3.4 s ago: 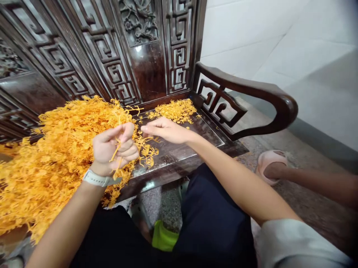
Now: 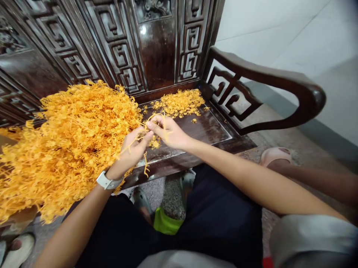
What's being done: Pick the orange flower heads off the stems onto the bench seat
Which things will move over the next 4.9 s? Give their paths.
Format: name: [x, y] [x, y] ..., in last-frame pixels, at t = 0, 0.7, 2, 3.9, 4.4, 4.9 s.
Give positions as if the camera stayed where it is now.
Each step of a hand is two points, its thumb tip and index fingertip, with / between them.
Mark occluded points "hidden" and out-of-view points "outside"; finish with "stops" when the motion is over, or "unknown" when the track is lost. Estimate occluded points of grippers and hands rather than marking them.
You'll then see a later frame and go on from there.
orange flower stem: [143, 134] [139, 139] [122, 127] [85, 127] [99, 129] [128, 131]
left hand: [155, 133]/[150, 140] [151, 133]/[150, 144] [132, 122]/[133, 131] [88, 109]/[91, 122] [102, 110]/[104, 123] [135, 121]/[134, 133]
right hand: [143, 122]/[151, 130] [144, 113]/[159, 124] [168, 134]/[167, 132] outside/[171, 236] [167, 103]/[171, 102] [136, 132]/[143, 135]

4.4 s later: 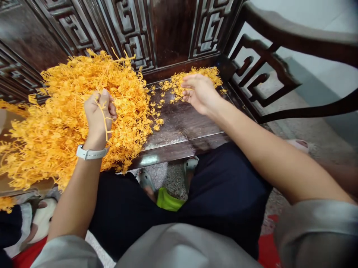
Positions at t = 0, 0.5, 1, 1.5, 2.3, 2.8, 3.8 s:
orange flower stem: [103, 108] [135, 111] [133, 121] [79, 101] [105, 116] [113, 116] [115, 110]
left hand: [105, 85]/[108, 101] [144, 99]/[142, 113] [137, 107]/[136, 116] [73, 83]/[85, 94] [118, 93]/[117, 100] [124, 90]/[123, 97] [117, 90]/[121, 96]
right hand: [180, 79]/[184, 78] [144, 112]/[152, 116] [137, 134]/[145, 140] [138, 216]/[151, 211] [173, 99]/[178, 109] [161, 125]/[159, 117] [132, 104]/[144, 106]

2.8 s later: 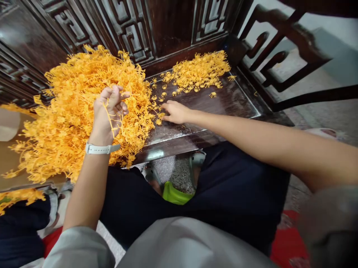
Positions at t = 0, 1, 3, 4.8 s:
left hand: [119, 84]/[120, 92] [113, 85]/[118, 91] [154, 118]/[148, 98] [131, 107]/[124, 96]
right hand: [163, 120]/[161, 111] [130, 99]/[142, 101] [210, 116]/[213, 117] unknown

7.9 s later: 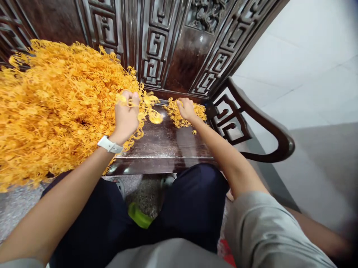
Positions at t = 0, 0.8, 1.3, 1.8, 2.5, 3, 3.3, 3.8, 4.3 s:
short orange flower sprig: [144, 104] [185, 128] [174, 133] [166, 130] [172, 133] [165, 147] [164, 137] [163, 140] [169, 132]
orange flower head: hidden hidden [189, 135] [177, 134] [183, 125] [205, 127] [194, 135] [204, 94] hidden
left hand: [137, 94]/[141, 102] [175, 138]/[164, 143] [165, 143]/[154, 150] [157, 137]/[146, 141] [163, 143]/[155, 146] [154, 152]/[147, 158] [154, 143]/[144, 148] [154, 144]/[148, 146] [159, 137]/[154, 144]
right hand: [176, 99]/[177, 101] [204, 112]/[197, 123] [229, 105]/[225, 116] [207, 116]/[201, 120] [186, 121]/[188, 132] [202, 119]/[203, 125] [190, 140]/[191, 134] [201, 125]/[197, 125] [182, 132]/[179, 134]

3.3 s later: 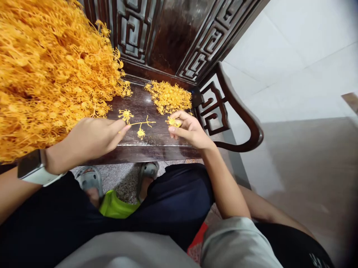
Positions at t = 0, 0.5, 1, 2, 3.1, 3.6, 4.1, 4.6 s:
short orange flower sprig: [140, 124] [140, 127] [146, 117] [137, 105] hidden hidden hidden hidden
branched orange flower stem: hidden hidden hidden hidden [138, 139] [153, 136] [146, 122] [148, 127]
orange flower head: [174, 122] [189, 70] hidden hidden hidden hidden hidden hidden
left hand: [126, 130]/[115, 136] [128, 131]/[122, 134] [133, 123]/[127, 131] [118, 109]/[112, 114] [135, 136]/[132, 141] [149, 138]/[142, 141] [152, 125]/[151, 119] [149, 121]/[141, 119]
right hand: [169, 128]/[171, 121] [183, 111]/[178, 111] [160, 118]/[159, 120] [225, 84]/[192, 91] [180, 198]/[170, 189] [156, 115]/[154, 114] [158, 126]/[156, 120] [161, 130]/[163, 134]

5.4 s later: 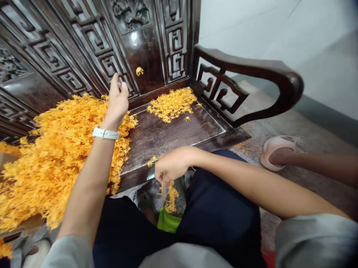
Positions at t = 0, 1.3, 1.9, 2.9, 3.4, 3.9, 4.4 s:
branched orange flower stem: [169, 195] [151, 140] [158, 128] [174, 168] [170, 206] [193, 189] [180, 151]
orange flower head: hidden hidden hidden [126, 143] [109, 105] hidden hidden
left hand: [127, 84]/[126, 78] [144, 140]/[145, 135] [142, 137]/[146, 135] [132, 131]/[127, 130] [117, 105]/[110, 105] unknown
right hand: [165, 188]/[170, 188] [143, 125]/[150, 126] [161, 110]/[163, 106] [137, 145]/[137, 149] [140, 175]/[137, 178] [166, 177]/[165, 180] [154, 130]/[158, 135]

